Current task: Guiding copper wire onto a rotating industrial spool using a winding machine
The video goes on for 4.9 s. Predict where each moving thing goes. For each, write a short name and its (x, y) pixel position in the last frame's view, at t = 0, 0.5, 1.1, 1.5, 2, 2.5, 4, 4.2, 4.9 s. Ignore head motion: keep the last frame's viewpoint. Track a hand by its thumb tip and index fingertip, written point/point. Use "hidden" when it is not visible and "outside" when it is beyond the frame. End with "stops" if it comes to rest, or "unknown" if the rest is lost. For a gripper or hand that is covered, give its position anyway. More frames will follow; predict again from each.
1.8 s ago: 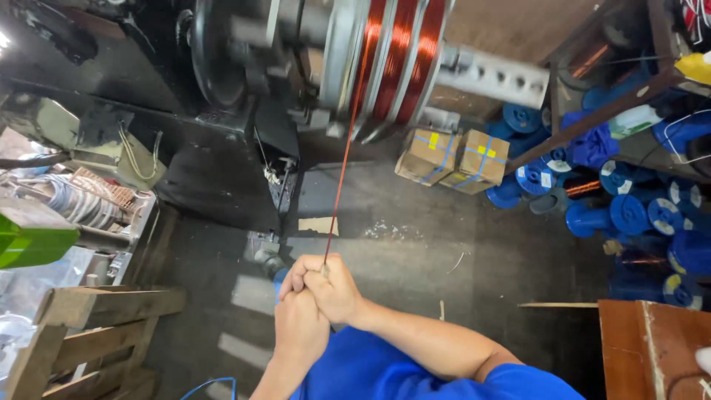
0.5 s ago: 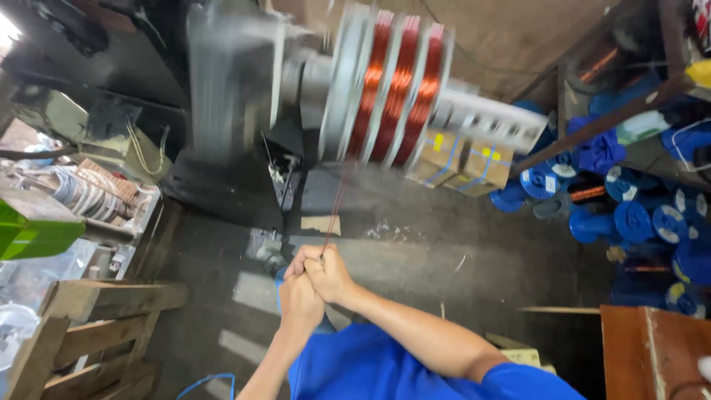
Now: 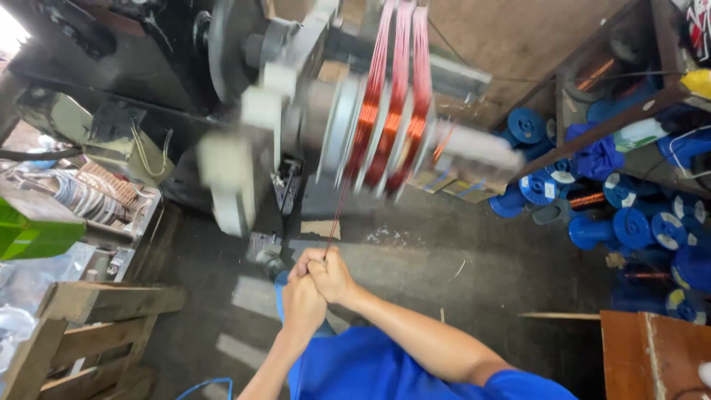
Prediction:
copper wire strand: (334, 220) (331, 232) (338, 232) (340, 215) (347, 205) (340, 227) (341, 207) (336, 224) (337, 215)
left hand: (324, 279)/(323, 271) (324, 281)/(320, 273) (327, 284)/(327, 274) (328, 282)/(326, 277) (320, 293)/(321, 290) (325, 276)/(326, 274) (329, 269)/(328, 269) (328, 275)/(327, 267) (327, 279)/(327, 273)
right hand: (311, 266)/(305, 275) (307, 266)/(295, 279) (316, 274)/(308, 282) (316, 269)/(306, 277) (307, 277)/(293, 287) (312, 263)/(300, 272) (316, 255)/(306, 265) (318, 261)/(308, 269) (314, 266)/(305, 274)

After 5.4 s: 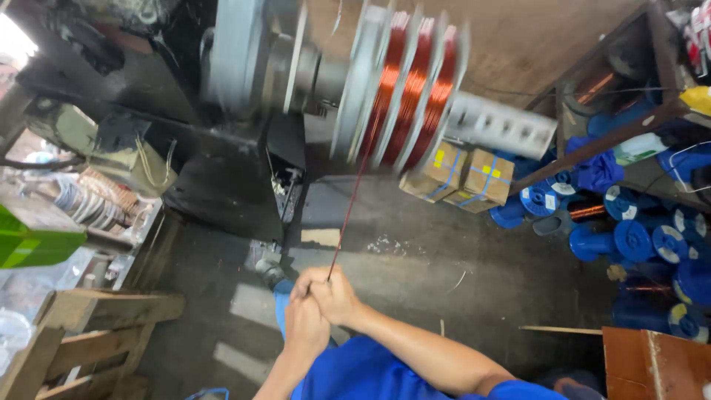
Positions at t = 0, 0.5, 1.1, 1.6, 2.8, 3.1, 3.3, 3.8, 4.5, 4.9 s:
copper wire strand: (348, 213) (337, 242) (346, 220) (352, 216) (341, 229) (354, 200) (337, 227) (337, 225) (341, 228) (337, 238)
left hand: (328, 297)/(327, 287) (327, 297)/(327, 289) (334, 278)/(334, 285) (332, 292)/(334, 297) (331, 279)/(332, 285) (335, 280)/(336, 287) (331, 279)/(333, 280) (329, 286)/(332, 288) (328, 282)/(335, 275) (332, 286)/(335, 281)
right hand: (307, 279)/(302, 296) (315, 282)/(307, 291) (316, 266)/(307, 272) (317, 282)/(306, 289) (319, 266)/(308, 275) (319, 268)/(307, 278) (314, 265)/(303, 274) (311, 272)/(300, 282) stops

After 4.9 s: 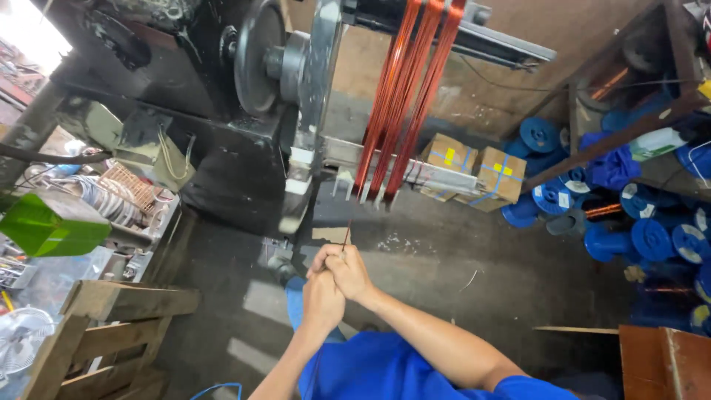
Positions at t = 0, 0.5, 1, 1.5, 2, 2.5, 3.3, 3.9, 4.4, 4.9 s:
copper wire strand: (349, 227) (351, 219) (361, 201) (354, 223) (347, 232) (356, 210) (356, 208) (351, 218) (355, 205) (351, 224)
left hand: (344, 274)/(346, 270) (338, 281)/(340, 277) (342, 277)/(342, 276) (338, 288)/(341, 282) (338, 281)/(342, 271) (341, 283)/(344, 283) (339, 285)/(345, 285) (340, 279)/(339, 284) stops
right hand: (327, 262)/(315, 272) (324, 265)/(314, 275) (326, 263)/(316, 272) (327, 277)/(316, 284) (327, 269)/(315, 278) (328, 267)/(313, 277) (328, 267)/(313, 279) (328, 262)/(316, 273) (331, 264)/(319, 273) (334, 264)/(321, 271)

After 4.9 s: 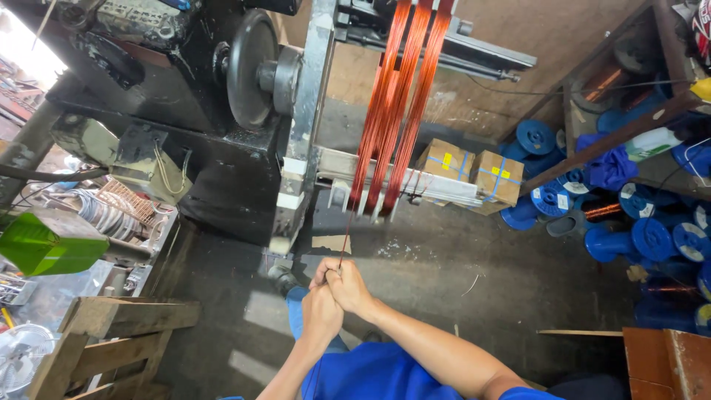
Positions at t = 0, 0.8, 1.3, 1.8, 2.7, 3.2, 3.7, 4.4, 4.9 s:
copper wire strand: (348, 234) (357, 195) (363, 186) (292, 142) (340, 179) (338, 176) (339, 203) (328, 233) (331, 206)
left hand: (338, 288)/(341, 296) (346, 275)/(348, 281) (350, 277)/(350, 282) (277, 261)/(285, 264) (324, 269)/(329, 273) (320, 259)/(327, 247) (322, 277)/(328, 280) (321, 284)/(325, 284) (316, 293)/(320, 299)
right hand: (331, 276)/(319, 283) (335, 263)/(322, 269) (339, 265)/(317, 269) (235, 241)/(207, 254) (312, 257)/(290, 268) (279, 240)/(266, 239) (303, 261)/(282, 272) (302, 271)/(287, 283) (293, 281)/(274, 293)

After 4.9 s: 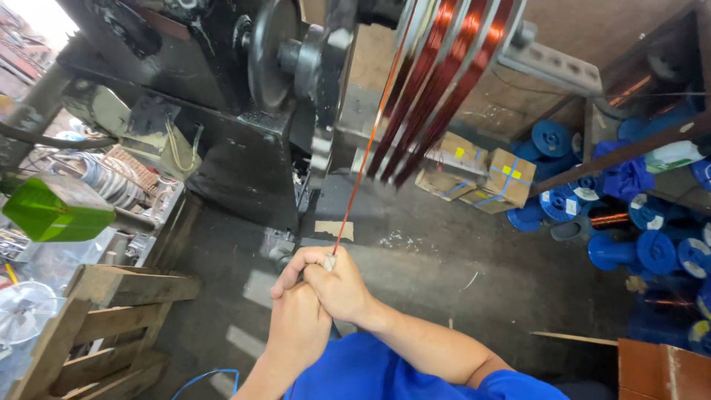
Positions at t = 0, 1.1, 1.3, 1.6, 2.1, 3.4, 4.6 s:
copper wire strand: (350, 202) (345, 219) (341, 227) (347, 206) (352, 185) (351, 208) (351, 211)
left hand: (327, 289)/(331, 294) (331, 287)/(333, 285) (333, 286)/(335, 285) (324, 282)/(326, 277) (329, 271)/(330, 272) (333, 274)/(334, 266) (332, 277)/(333, 278)
right hand: (308, 277)/(289, 289) (321, 278)/(307, 287) (321, 277)/(308, 287) (310, 273)/(293, 284) (315, 258)/(299, 267) (316, 263)/(303, 272) (317, 267)/(303, 275)

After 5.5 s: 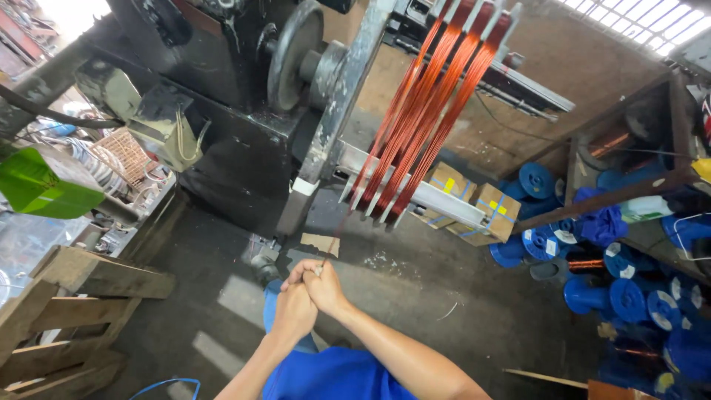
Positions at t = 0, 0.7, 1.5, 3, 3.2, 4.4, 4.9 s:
copper wire strand: (339, 232) (352, 211) (339, 236) (341, 220) (356, 198) (337, 229) (336, 232)
left hand: (316, 289)/(318, 291) (313, 291)/(316, 295) (317, 295)/(317, 296) (320, 273)/(322, 274) (327, 273)/(330, 275) (315, 286)/(317, 287) (323, 274)/(323, 273)
right hand: (304, 276)/(293, 283) (298, 280)/(284, 287) (308, 280)/(294, 286) (306, 260)/(287, 267) (313, 258)/(290, 265) (307, 271)/(291, 280) (306, 268)/(286, 274)

